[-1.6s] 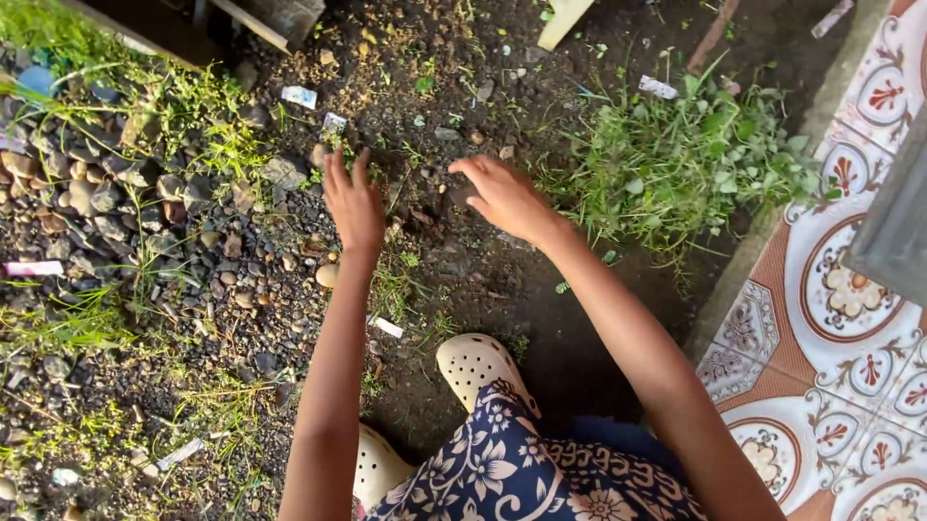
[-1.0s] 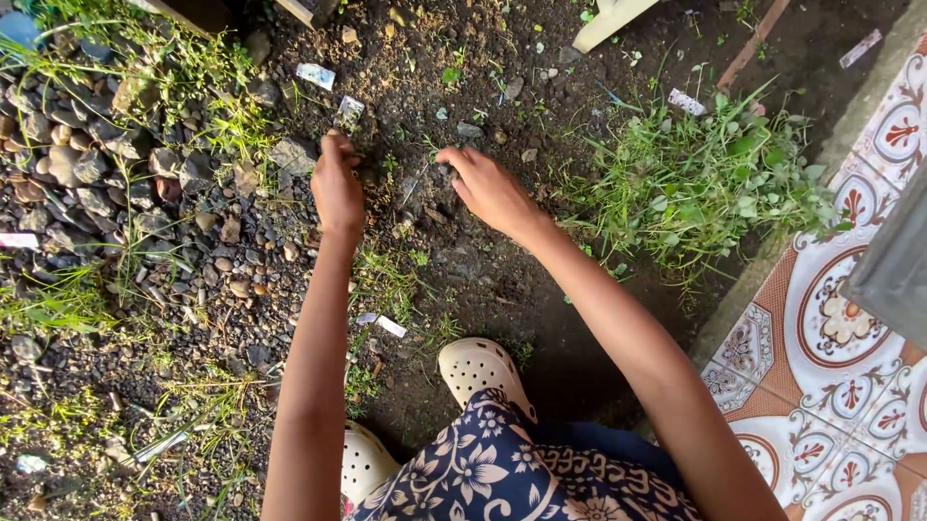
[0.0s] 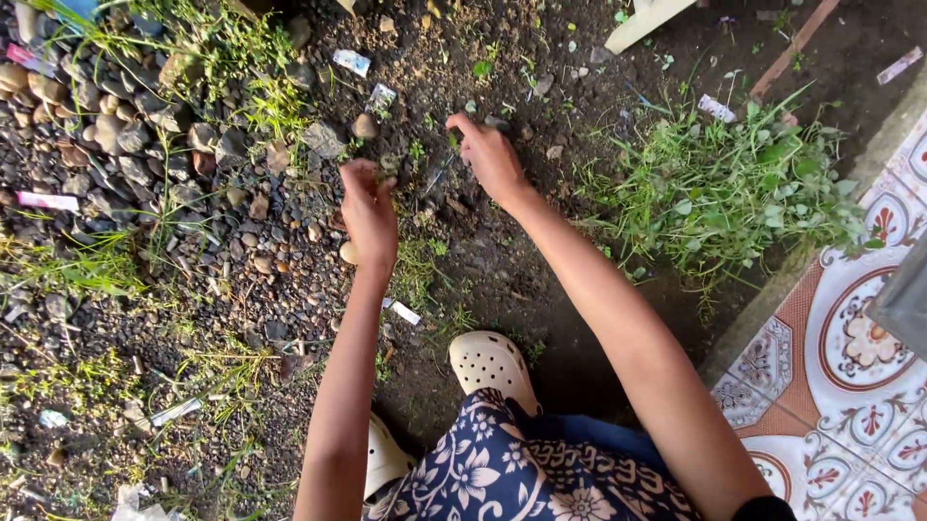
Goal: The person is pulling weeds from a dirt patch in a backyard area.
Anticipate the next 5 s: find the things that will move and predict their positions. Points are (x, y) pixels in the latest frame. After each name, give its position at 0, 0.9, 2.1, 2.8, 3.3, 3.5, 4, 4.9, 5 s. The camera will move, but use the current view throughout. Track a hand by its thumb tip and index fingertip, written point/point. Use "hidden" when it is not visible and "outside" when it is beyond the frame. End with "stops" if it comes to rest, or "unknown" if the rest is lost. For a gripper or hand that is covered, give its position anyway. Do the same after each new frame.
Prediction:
small green weed sprig: (385, 171) (577, 188) hidden hidden hidden hidden hidden hidden hidden
left hand: (379, 178)/(367, 164) (577, 198)/(582, 167) (401, 191)/(387, 173) (645, 214)/(654, 193) (726, 217)/(755, 214) (698, 245)/(728, 243) (593, 291)/(624, 299) (544, 365)/(565, 352) (545, 364)/(563, 353)
right hand: (470, 140)/(450, 121) (634, 120)/(631, 89) (464, 156)/(456, 138) (757, 187)/(789, 175) (899, 294)/outside (871, 314)/(905, 309) (676, 355)/(667, 343) (588, 342)/(591, 331) (590, 341)/(592, 331)

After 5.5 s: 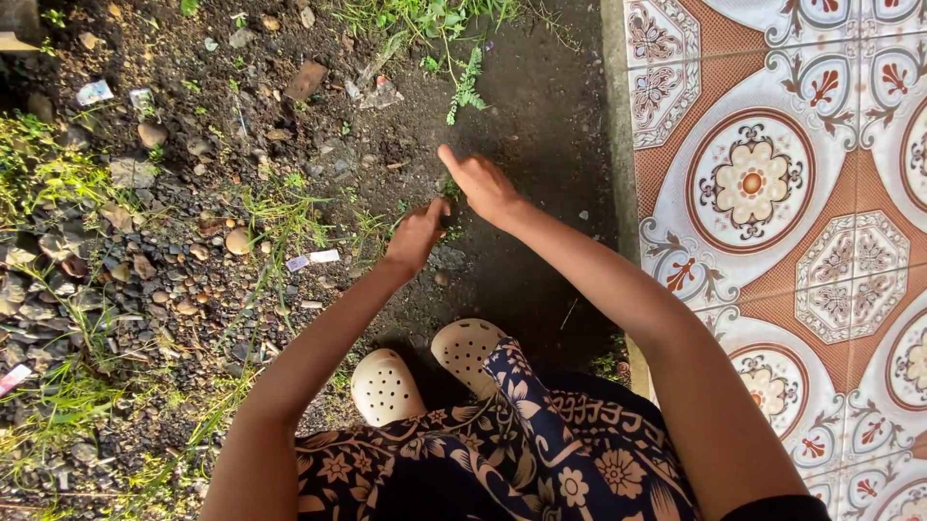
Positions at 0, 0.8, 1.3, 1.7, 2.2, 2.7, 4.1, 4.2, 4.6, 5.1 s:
small leafy weed clump: (450, 198) (442, 129) hidden hidden hidden hidden hidden hidden hidden hidden
thin grass tuft: (371, 232) (371, 232) (371, 232) (371, 232) (371, 232) (371, 232) (371, 232) (371, 232) (371, 232) (353, 239)
left hand: (440, 232)/(444, 211) (429, 133)/(421, 109) (376, 84)/(359, 58) (229, 185)/(217, 165) (244, 250)/(228, 241) (265, 229)/(241, 219) (293, 265)/(287, 235) (295, 264)/(288, 234) (297, 266)/(289, 238) (301, 268)/(295, 242)
right hand: (460, 168)/(462, 174) (438, 135)/(436, 117) outside (323, 158)/(297, 151) (277, 199)/(253, 201) (281, 211)/(266, 222) (358, 235)/(300, 223) (351, 241)/(301, 234) (352, 230)/(327, 233) (356, 227)/(325, 230)

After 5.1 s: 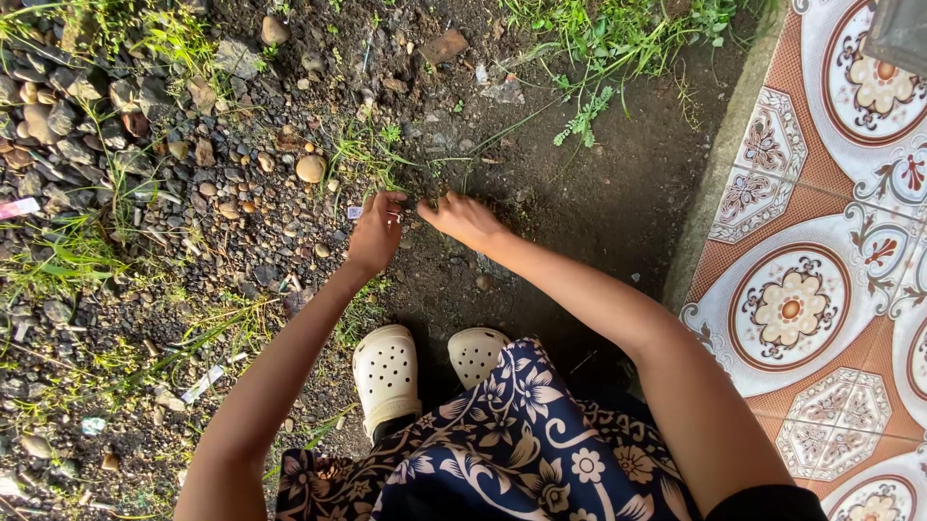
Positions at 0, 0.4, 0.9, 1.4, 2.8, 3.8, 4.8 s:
thin grass tuft: (422, 217) (417, 217) (560, 108) hidden hidden hidden hidden
green grass clump: (366, 153) (366, 153) (366, 153) (366, 153) (371, 158) (429, 111) hidden
left hand: (393, 221)/(401, 196) (398, 222)/(405, 198) (442, 203)/(454, 182) (489, 135)/(501, 111) (364, 173)/(362, 164) (411, 106)/(413, 100) (346, 138)/(350, 107)
right hand: (451, 209)/(424, 198) (448, 210)/(431, 200) (553, 153)/(561, 143) outside (436, 151)/(417, 148) (488, 77)/(462, 31) (435, 82)/(415, 55)

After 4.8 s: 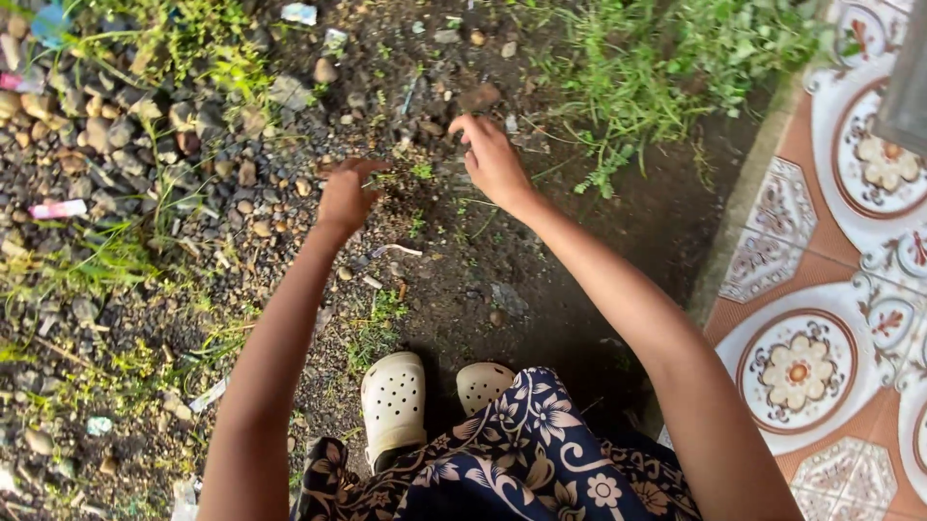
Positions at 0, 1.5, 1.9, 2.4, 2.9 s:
left hand: (378, 191)/(386, 163) (346, 217)/(349, 208) (356, 229)/(360, 223) (433, 209)/(436, 198) (558, 207)/(565, 164)
right hand: (472, 152)/(456, 129) (399, 236)/(387, 231) (399, 231)/(392, 235) (497, 192)/(503, 175) (604, 201)/(606, 182)

